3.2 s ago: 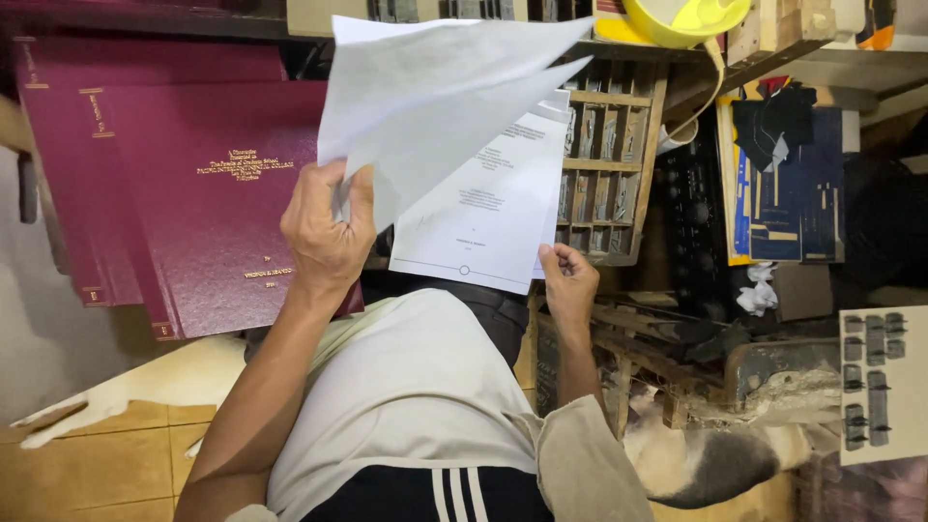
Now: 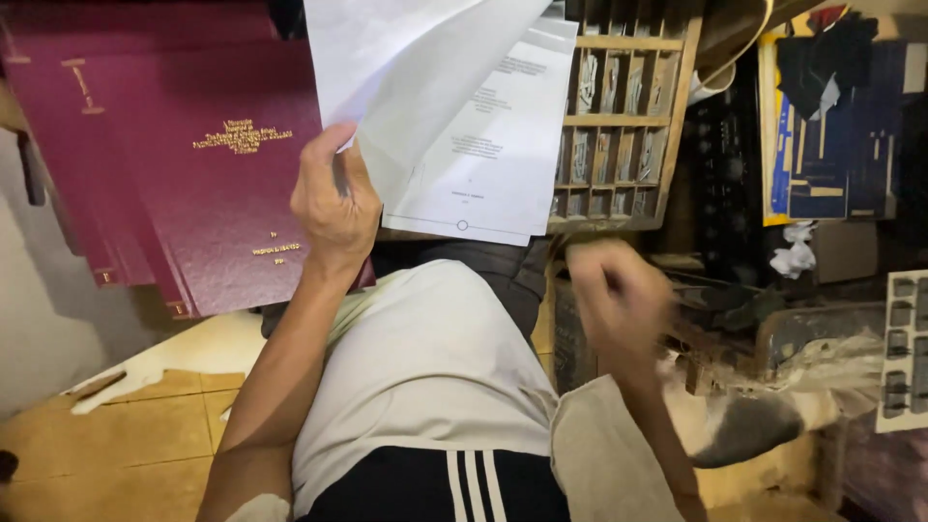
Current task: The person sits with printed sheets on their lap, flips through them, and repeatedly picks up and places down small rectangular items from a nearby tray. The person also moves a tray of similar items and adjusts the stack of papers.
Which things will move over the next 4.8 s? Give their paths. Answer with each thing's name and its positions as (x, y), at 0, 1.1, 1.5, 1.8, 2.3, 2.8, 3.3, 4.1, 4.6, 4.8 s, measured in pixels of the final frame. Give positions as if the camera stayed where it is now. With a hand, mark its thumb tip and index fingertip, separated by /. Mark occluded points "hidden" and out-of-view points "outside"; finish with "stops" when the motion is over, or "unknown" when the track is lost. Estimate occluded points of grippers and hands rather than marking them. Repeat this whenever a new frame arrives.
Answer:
left hand: (349, 147)/(346, 131) (408, 186)/(427, 168) (410, 178)/(428, 168) (404, 174)/(421, 158) (376, 172)/(394, 149) (380, 156)/(398, 138) (384, 161)/(401, 143) stops
right hand: (571, 256)/(567, 271) (634, 332)/(591, 293) unknown

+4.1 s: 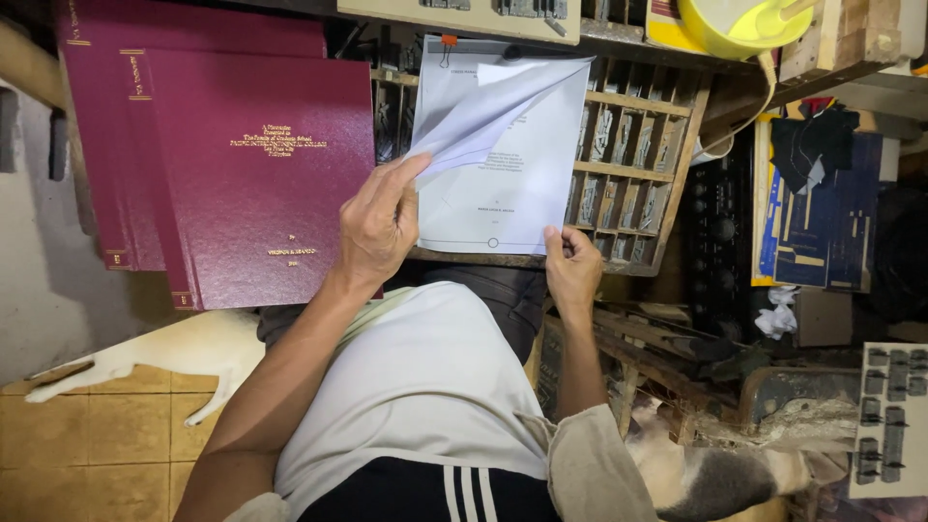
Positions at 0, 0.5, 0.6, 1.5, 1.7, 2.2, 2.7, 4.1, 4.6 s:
stack of printed sheets with orange clip: (497, 149) (498, 149) (498, 150) (498, 148) (510, 160) (509, 172) (506, 169) (509, 164) (504, 171)
left hand: (409, 176)/(429, 161) (411, 176)/(428, 163) (408, 176)/(428, 161) (415, 174)/(435, 160) (421, 178)/(443, 165) (419, 184)/(444, 170) (420, 183)/(443, 169) (425, 183)/(448, 170) (435, 197)/(459, 185)
right hand: (551, 230)/(550, 233) (550, 229)/(551, 232) (550, 229)/(550, 232) (561, 227)/(552, 236) (584, 237)/(573, 246) (562, 253)/(562, 251) (543, 258)/(544, 273) (553, 250)/(556, 271) (548, 254)/(552, 270)

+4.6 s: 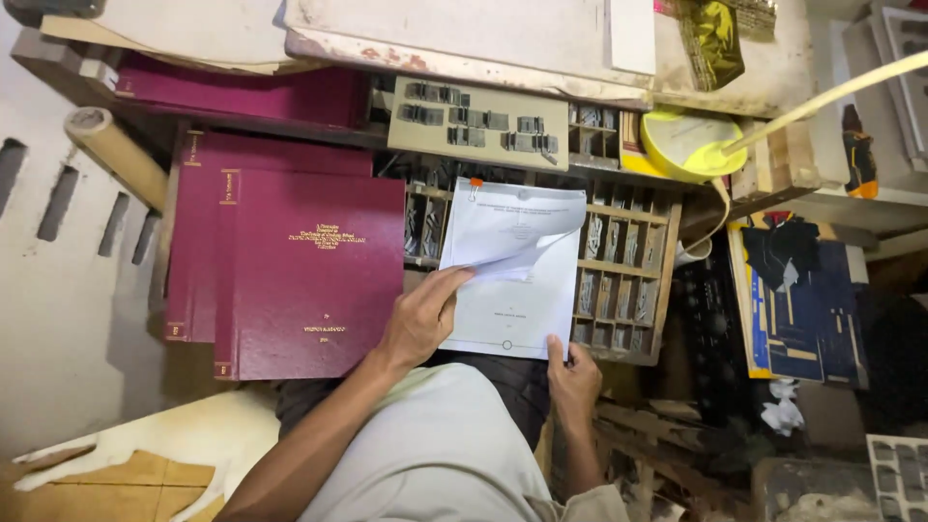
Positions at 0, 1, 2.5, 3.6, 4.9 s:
left hand: (454, 286)/(475, 276) (436, 272)/(454, 260) (439, 266)/(453, 254) (451, 272)/(466, 261) (470, 313)/(478, 283)
right hand: (553, 342)/(557, 358) (557, 339)/(559, 363) (559, 338)/(559, 360) (556, 339)/(559, 358) (582, 243)/(576, 237)

